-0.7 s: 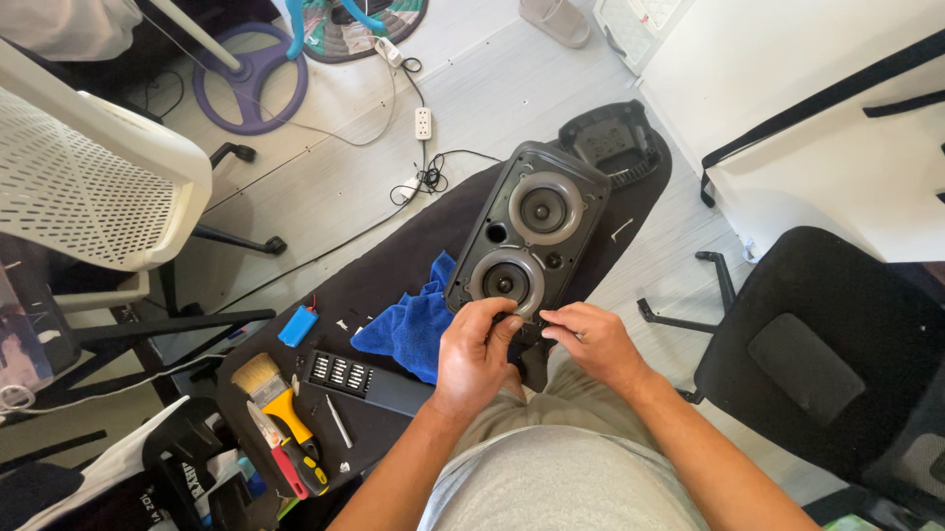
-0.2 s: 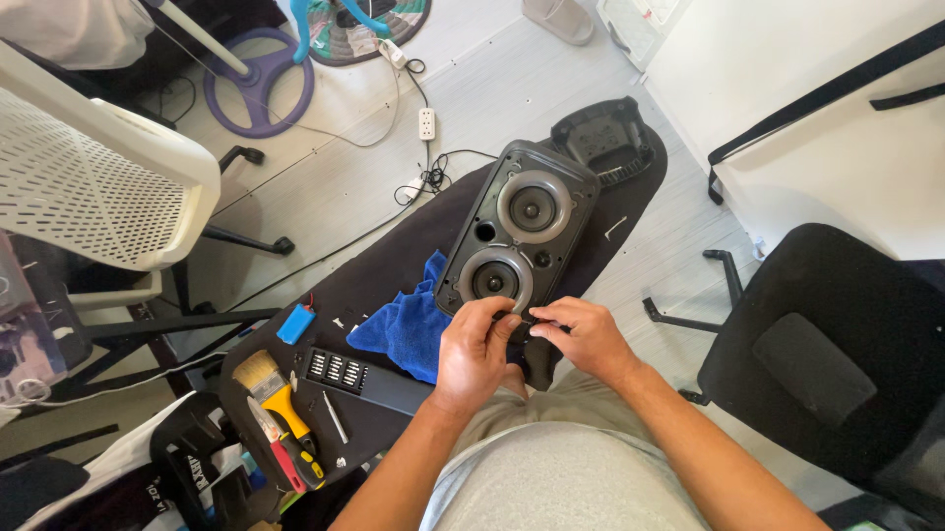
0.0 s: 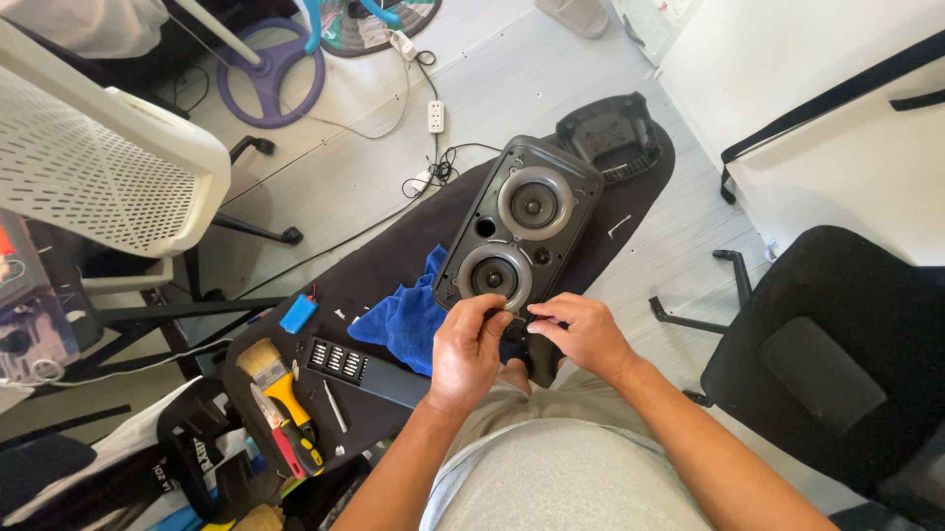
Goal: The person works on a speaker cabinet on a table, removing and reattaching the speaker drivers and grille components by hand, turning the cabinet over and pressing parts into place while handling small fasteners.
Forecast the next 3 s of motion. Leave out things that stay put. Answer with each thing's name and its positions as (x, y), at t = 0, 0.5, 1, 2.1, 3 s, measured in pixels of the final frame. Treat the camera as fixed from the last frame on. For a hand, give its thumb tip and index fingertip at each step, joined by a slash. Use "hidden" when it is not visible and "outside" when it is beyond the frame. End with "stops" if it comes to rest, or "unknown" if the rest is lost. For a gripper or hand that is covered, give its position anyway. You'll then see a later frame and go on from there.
small metal fastener: (521, 316) (516, 314) (509, 316) (516, 314) (508, 290)
right hand: (533, 330)/(532, 309) (527, 330)/(527, 311) (526, 324)/(524, 314) (536, 330)/(532, 315) (525, 315)/(515, 285)

